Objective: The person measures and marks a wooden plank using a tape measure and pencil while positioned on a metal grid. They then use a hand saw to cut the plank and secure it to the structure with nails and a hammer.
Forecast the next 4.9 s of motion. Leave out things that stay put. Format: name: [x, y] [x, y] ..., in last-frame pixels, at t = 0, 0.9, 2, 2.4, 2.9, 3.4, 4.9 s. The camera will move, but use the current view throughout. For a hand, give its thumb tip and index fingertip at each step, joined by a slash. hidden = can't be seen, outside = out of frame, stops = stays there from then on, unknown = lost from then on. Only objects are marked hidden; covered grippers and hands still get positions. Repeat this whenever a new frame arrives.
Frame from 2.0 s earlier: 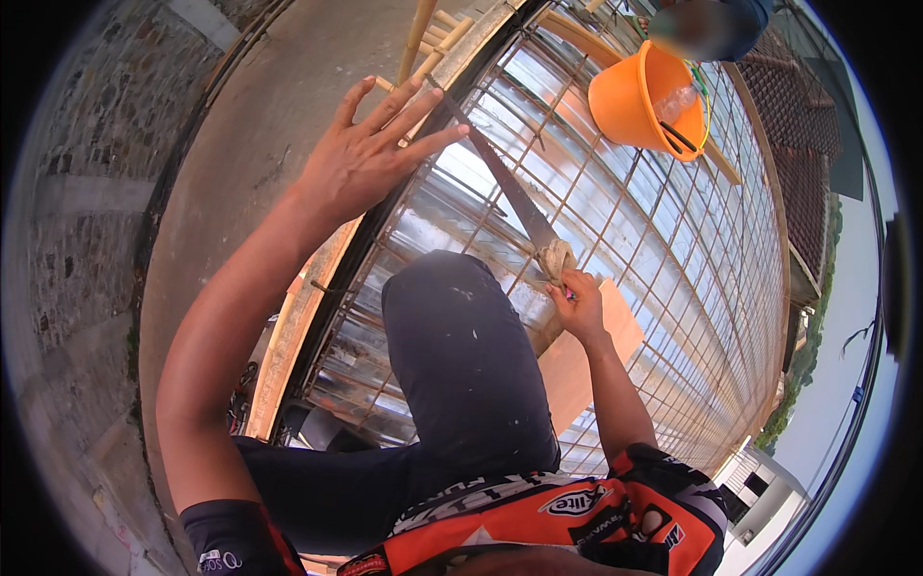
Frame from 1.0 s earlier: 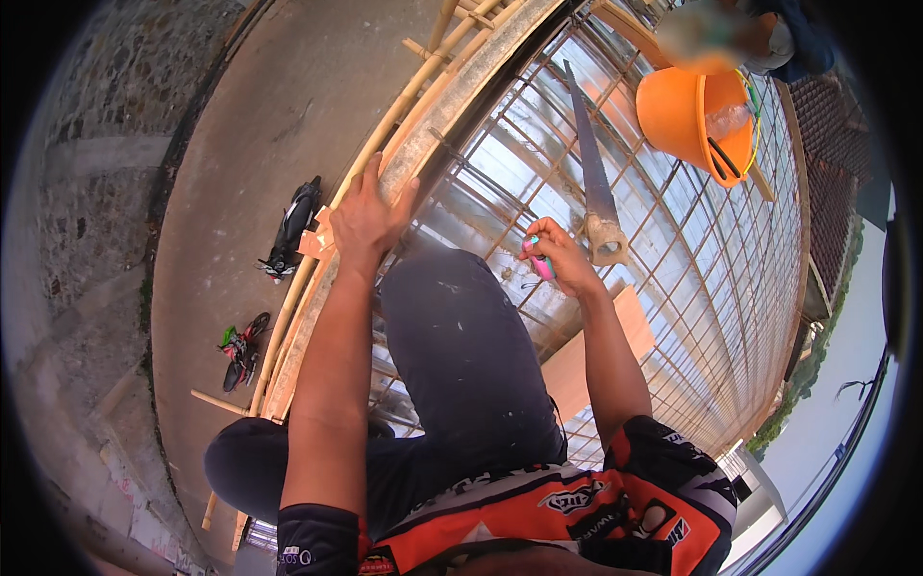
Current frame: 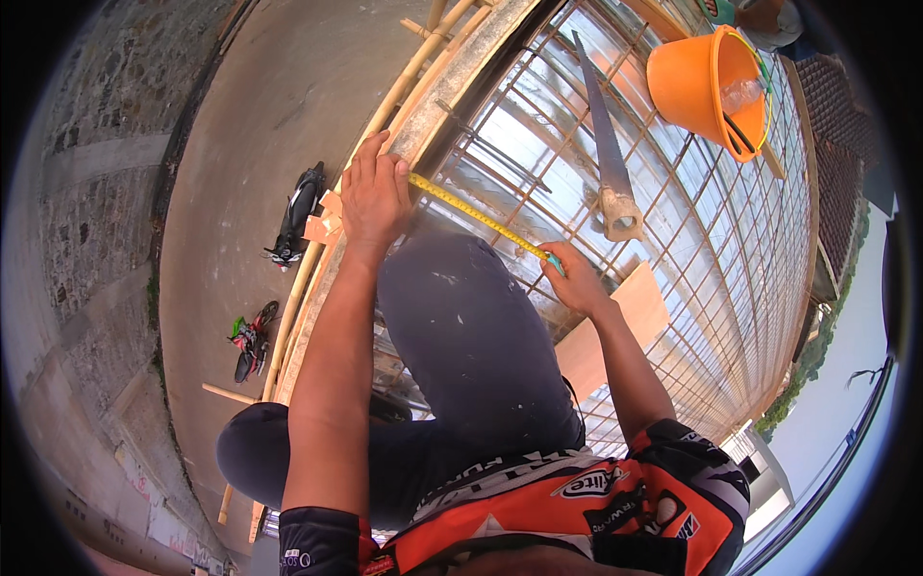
tape measure with yellow blade: [551, 261] [592, 218] [592, 208] [591, 208] [589, 210] [588, 206] [584, 199]
left hand: [403, 163]/[396, 163] [412, 167]/[383, 129] stops
right hand: [539, 260]/[540, 248] [589, 211]/[589, 209] [590, 206]/[591, 206] [588, 207]/[589, 207] [588, 208]/[589, 206] [584, 201]/[586, 200] [578, 189]/[580, 190]

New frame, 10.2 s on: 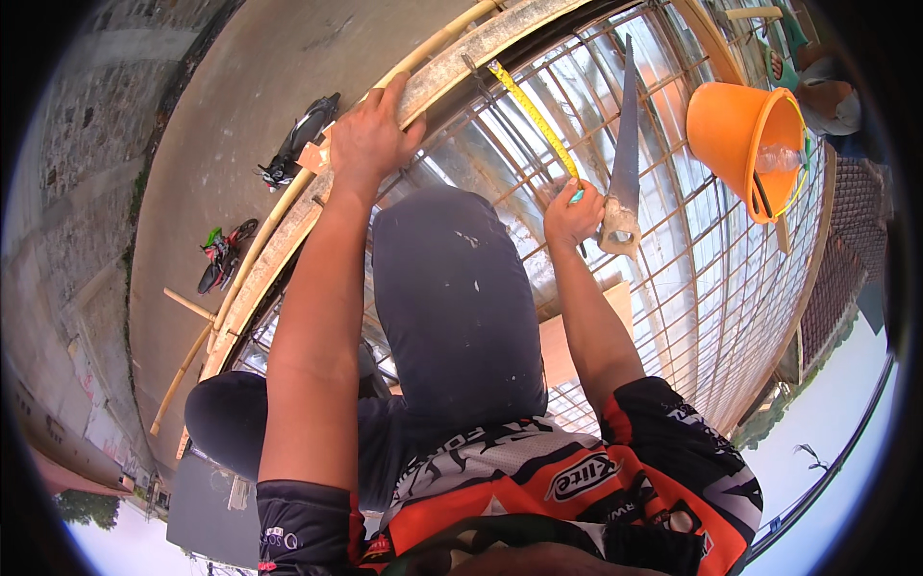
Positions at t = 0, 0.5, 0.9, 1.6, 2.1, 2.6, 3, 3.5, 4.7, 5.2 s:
tape measure with yellow blade: [577, 192] [575, 181] [582, 209] [535, 300] [526, 374] [499, 317] [498, 315] [512, 264] [504, 265] [503, 261]
left hand: [420, 117]/[401, 76] [431, 105]/[406, 60] [348, 131]/[340, 87] [298, 213]/[289, 195] [303, 211]/[284, 192] [303, 223]/[279, 195] [297, 221]/[272, 192] [305, 227]/[283, 197] [309, 229]/[289, 199] [310, 231]/[291, 201]
right hand: [573, 181]/[580, 182] [573, 171]/[578, 170] [576, 201]/[579, 196] [531, 296]/[530, 293] [521, 366]/[518, 368] [486, 325]/[496, 305] [484, 319]/[496, 295] [499, 271]/[507, 245] [491, 270]/[504, 247] [491, 266]/[502, 245]

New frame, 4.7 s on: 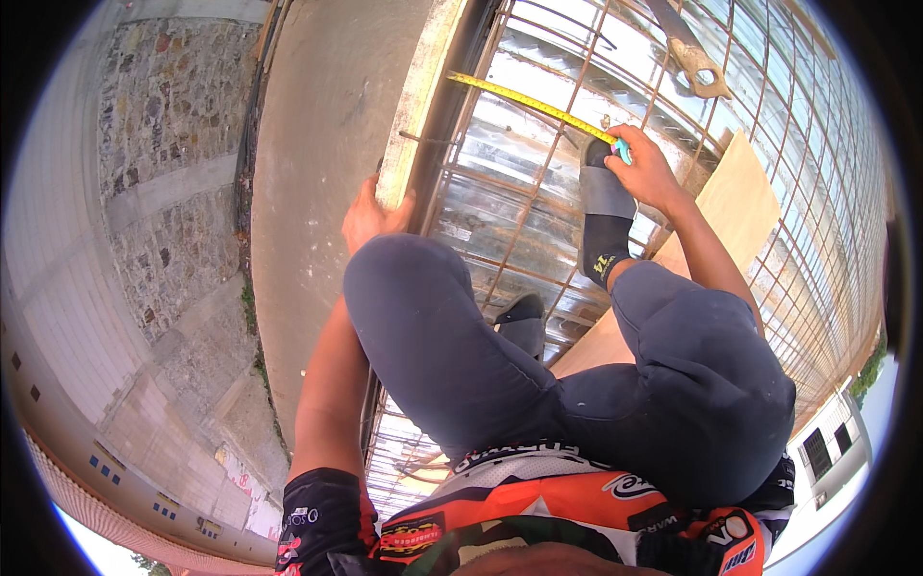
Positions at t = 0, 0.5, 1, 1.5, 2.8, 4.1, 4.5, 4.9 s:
right hand: [612, 158]/[610, 132] [609, 158]/[608, 134] [610, 153]/[610, 131] [610, 152]/[611, 131] [607, 154]/[609, 131] [604, 137]/[603, 129] stops

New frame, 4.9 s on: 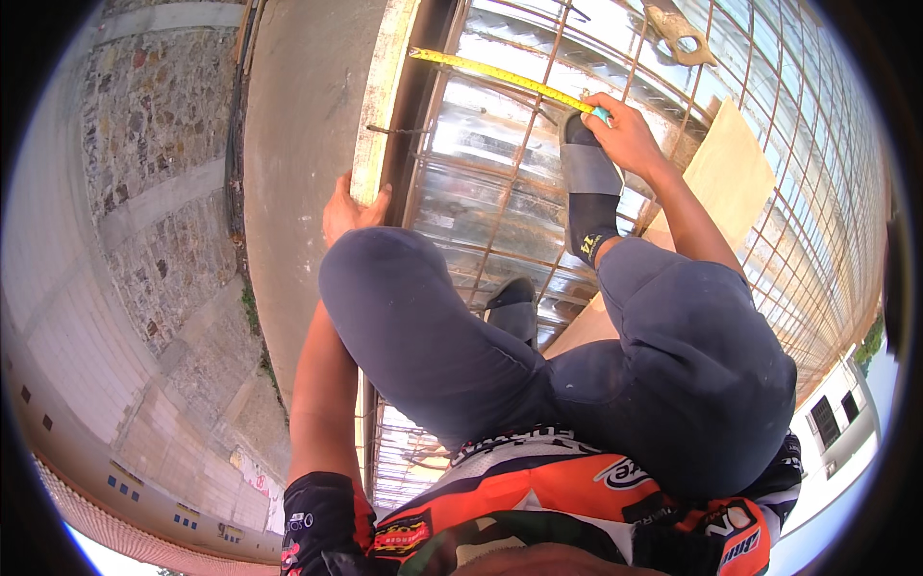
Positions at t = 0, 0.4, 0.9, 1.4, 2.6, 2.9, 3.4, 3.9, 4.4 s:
tape measure with yellow blade: [597, 114] [607, 109] [591, 101] [596, 136] [596, 100] [596, 86] [568, 80] [587, 78] [587, 78]
left hand: [387, 189]/[356, 175] [388, 190]/[358, 173] [391, 190]/[360, 171] [392, 191]/[360, 171] [397, 183]/[358, 169] [389, 193]/[357, 169] [367, 158]/[337, 142] [401, 97]/[364, 87] [411, 62]/[372, 60]
right hand: [585, 116]/[587, 105] [599, 110]/[600, 107] [588, 99]/[590, 99] [595, 133]/[593, 134] [585, 104]/[591, 95] [584, 90]/[587, 78] [560, 65]/[557, 49] outside outside

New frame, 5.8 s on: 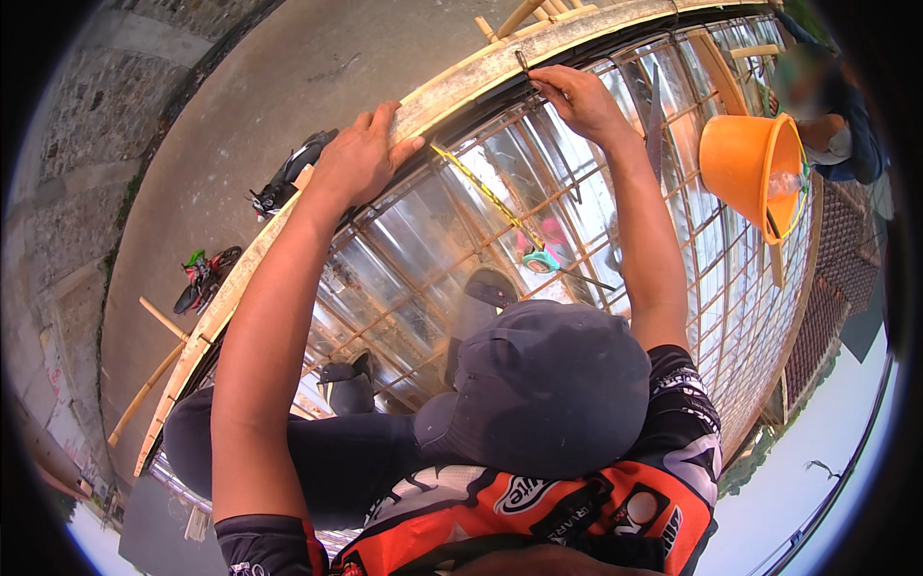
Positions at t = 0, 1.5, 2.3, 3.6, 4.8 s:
right hand: [539, 84]/[533, 73] [524, 92]/[527, 89] [515, 78]/[525, 79] [532, 78]/[530, 87] [514, 81]/[518, 85]

